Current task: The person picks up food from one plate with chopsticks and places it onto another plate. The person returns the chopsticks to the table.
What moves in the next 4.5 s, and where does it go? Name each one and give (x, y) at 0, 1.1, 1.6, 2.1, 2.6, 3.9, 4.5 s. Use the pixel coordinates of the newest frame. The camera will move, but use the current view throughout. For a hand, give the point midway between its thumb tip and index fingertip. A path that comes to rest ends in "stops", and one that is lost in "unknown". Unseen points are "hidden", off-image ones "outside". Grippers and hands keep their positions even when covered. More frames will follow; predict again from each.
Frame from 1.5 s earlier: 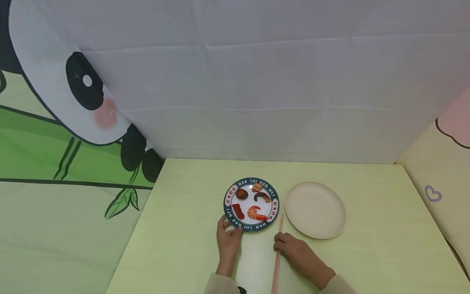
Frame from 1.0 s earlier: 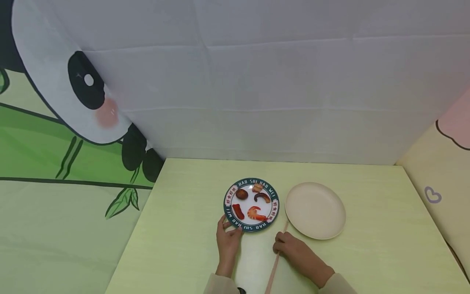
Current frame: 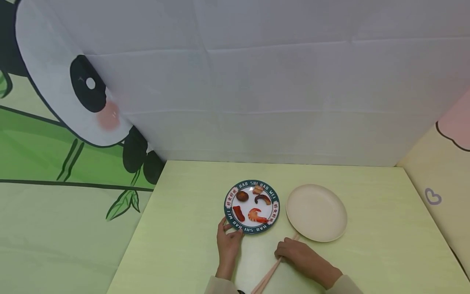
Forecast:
pair of wooden chopsticks: (278, 261) (277, 260) (279, 252) (284, 249) (292, 242) (307, 254) (311, 251)
right hand: (270, 258) (271, 256) (271, 251) (275, 249) (279, 244) (279, 247) (288, 241)

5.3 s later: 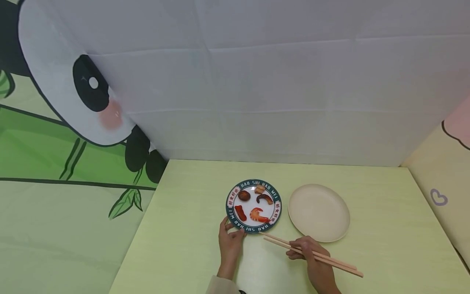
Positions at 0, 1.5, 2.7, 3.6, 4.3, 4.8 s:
pair of wooden chopsticks: (310, 253) (311, 254) (305, 249) (303, 245) (294, 238) (291, 237)
right hand: (289, 240) (287, 241) (280, 234) (276, 230) (271, 224) (267, 223)

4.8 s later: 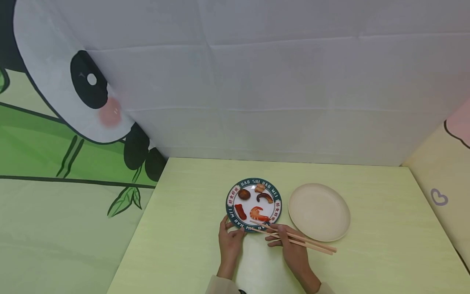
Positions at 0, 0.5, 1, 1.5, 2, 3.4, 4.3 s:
pair of wooden chopsticks: (291, 237) (287, 236) (283, 234) (281, 233) (280, 232) (271, 228) (271, 229)
right hand: (267, 223) (264, 222) (261, 222) (260, 220) (257, 221) (252, 217) (251, 219)

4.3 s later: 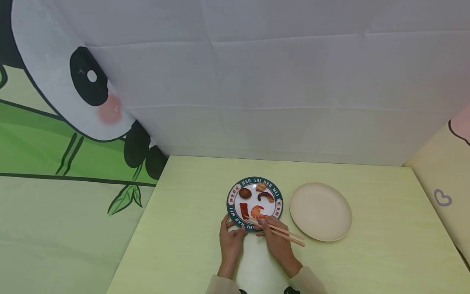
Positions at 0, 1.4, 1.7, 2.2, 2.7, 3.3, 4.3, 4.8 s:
pair of wooden chopsticks: (272, 229) (277, 231) (278, 231) (282, 232) (288, 232) (294, 232) (303, 232) (306, 232)
red strip of food: (245, 211) (248, 212) (248, 212) (251, 210) (255, 208) (260, 207) (268, 205) (272, 205)
right hand: (251, 218) (254, 221) (255, 221) (258, 220) (263, 220) (269, 219) (278, 218) (281, 217)

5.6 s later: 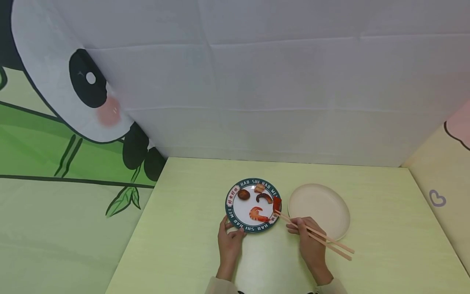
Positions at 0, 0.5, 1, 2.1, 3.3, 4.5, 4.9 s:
pair of wooden chopsticks: (313, 234) (318, 234) (324, 234) (336, 234) (344, 235) (353, 233) (355, 234)
red strip of food: (277, 205) (282, 204) (288, 203) (300, 203) (308, 202) (317, 200) (319, 199)
right hand: (287, 218) (292, 217) (299, 216) (310, 216) (318, 216) (327, 214) (329, 213)

